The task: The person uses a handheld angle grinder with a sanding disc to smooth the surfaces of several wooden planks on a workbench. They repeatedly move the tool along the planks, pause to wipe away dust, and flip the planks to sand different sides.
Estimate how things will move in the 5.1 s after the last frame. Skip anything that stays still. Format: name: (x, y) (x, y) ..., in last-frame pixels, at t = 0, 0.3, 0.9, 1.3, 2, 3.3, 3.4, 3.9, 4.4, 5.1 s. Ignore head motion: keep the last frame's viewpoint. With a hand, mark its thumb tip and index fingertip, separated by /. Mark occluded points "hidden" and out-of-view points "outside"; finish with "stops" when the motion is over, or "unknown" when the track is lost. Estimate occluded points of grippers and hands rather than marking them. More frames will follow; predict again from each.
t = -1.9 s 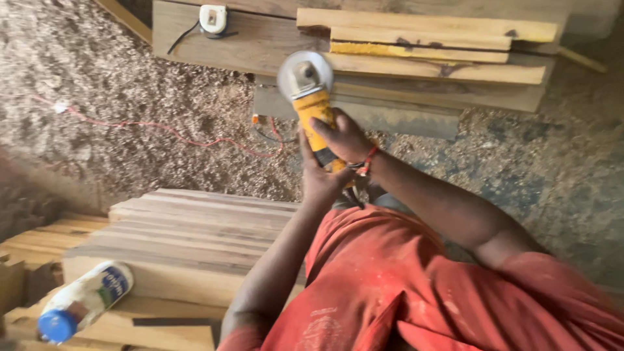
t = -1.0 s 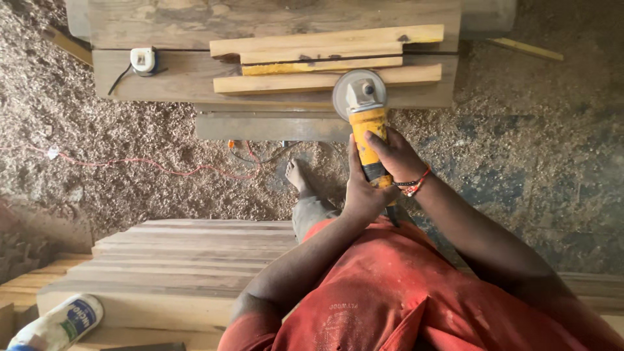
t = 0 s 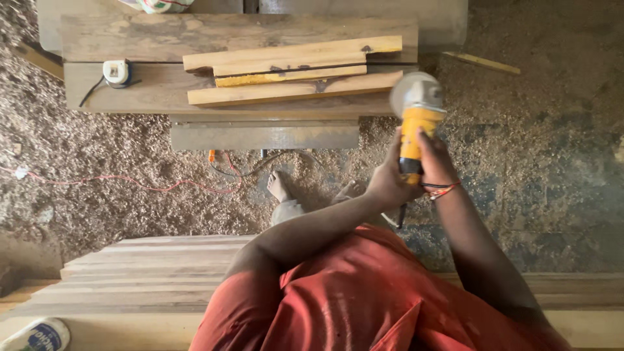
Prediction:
yellow angle grinder: (418, 127) (494, 123) (470, 183) (473, 181) (450, 163) (442, 134) (438, 129) (391, 136) (262, 170) (194, 148)
bundle of yellow-painted wooden planks: (293, 71) (293, 71) (327, 72) (315, 65) (318, 76) (316, 76) (320, 74) (301, 80) stops
left hand: (426, 187)/(393, 128) (464, 191)/(465, 125) (333, 84)/(315, 40) (340, 92)/(343, 39) (301, 113)/(298, 61) (289, 89)/(297, 46) (288, 90)/(296, 46) (298, 143)/(291, 102) (293, 228)/(254, 183) (218, 203)/(179, 156)
right hand: (421, 132)/(409, 127) (470, 128)/(474, 123) (455, 177)/(461, 174) (459, 175)/(464, 173) (435, 160)/(442, 156) (423, 138)/(430, 134) (419, 133)/(428, 127) (371, 148)/(378, 139) (247, 193)/(255, 170) (186, 163)/(189, 159)

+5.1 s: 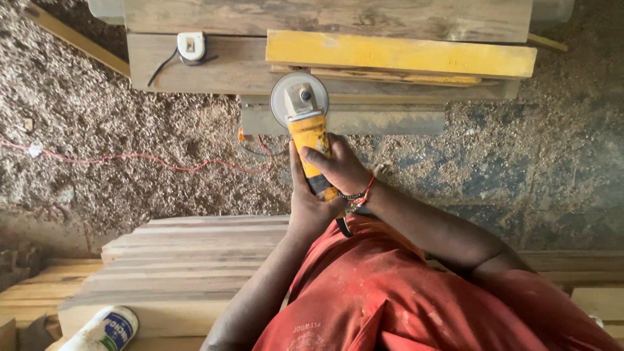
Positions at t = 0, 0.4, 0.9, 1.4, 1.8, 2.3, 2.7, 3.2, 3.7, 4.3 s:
yellow angle grinder: (309, 136) (277, 147) (308, 133) (361, 135) (325, 132) (355, 136) (366, 136) (415, 136) (496, 139) (509, 133)
left hand: (344, 198)/(290, 145) (318, 204)/(262, 158) (346, 195)/(290, 144) (388, 199)/(337, 145) (369, 189)/(309, 144) (394, 193)/(338, 145) (404, 193)/(348, 147) (451, 195)/(395, 148) (522, 205)/(463, 146) (532, 198)/(485, 140)
right hand: (303, 153)/(297, 147) (273, 166)/(269, 152) (303, 151)/(300, 142) (355, 150)/(347, 140) (321, 149)/(314, 142) (354, 152)/(343, 144) (363, 153)/(352, 144) (412, 153)/(399, 144) (492, 152)/(474, 142) (507, 148)/(487, 138)

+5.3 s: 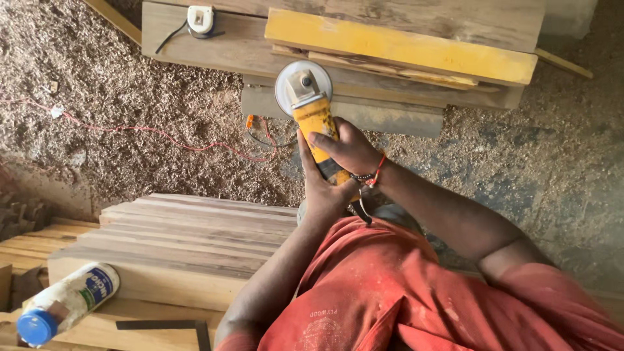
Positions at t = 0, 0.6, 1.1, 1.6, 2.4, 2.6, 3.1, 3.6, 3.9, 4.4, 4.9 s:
yellow angle grinder: (314, 121) (333, 113) (416, 133) (512, 149) outside outside (586, 168) (566, 175) (590, 158) (477, 88) (346, 71)
bundle of yellow-painted wooden planks: (398, 51) (398, 51) (398, 51) (398, 51) (398, 51) (398, 51) (407, 49) (416, 45) (415, 55) stops
left hand: (357, 178)/(298, 133) (370, 174)/(315, 124) (452, 197)/(398, 144) (546, 217)/(487, 156) (547, 225)/(601, 166) (532, 206)/(590, 163) (433, 64)/(449, 8) (458, 17)/(439, 17) (459, 135)/(489, 105) (413, 184)/(424, 127) (364, 152)/(326, 86)
right hand: (312, 137)/(308, 130) (331, 129)/(327, 122) (414, 149)/(404, 141) (513, 163)/(493, 153) outside/(612, 160) (623, 166)/(606, 150) (571, 174)/(560, 158) (556, 176)/(545, 168) (587, 163)/(565, 147) (470, 96)/(454, 90) (331, 84)/(334, 74)

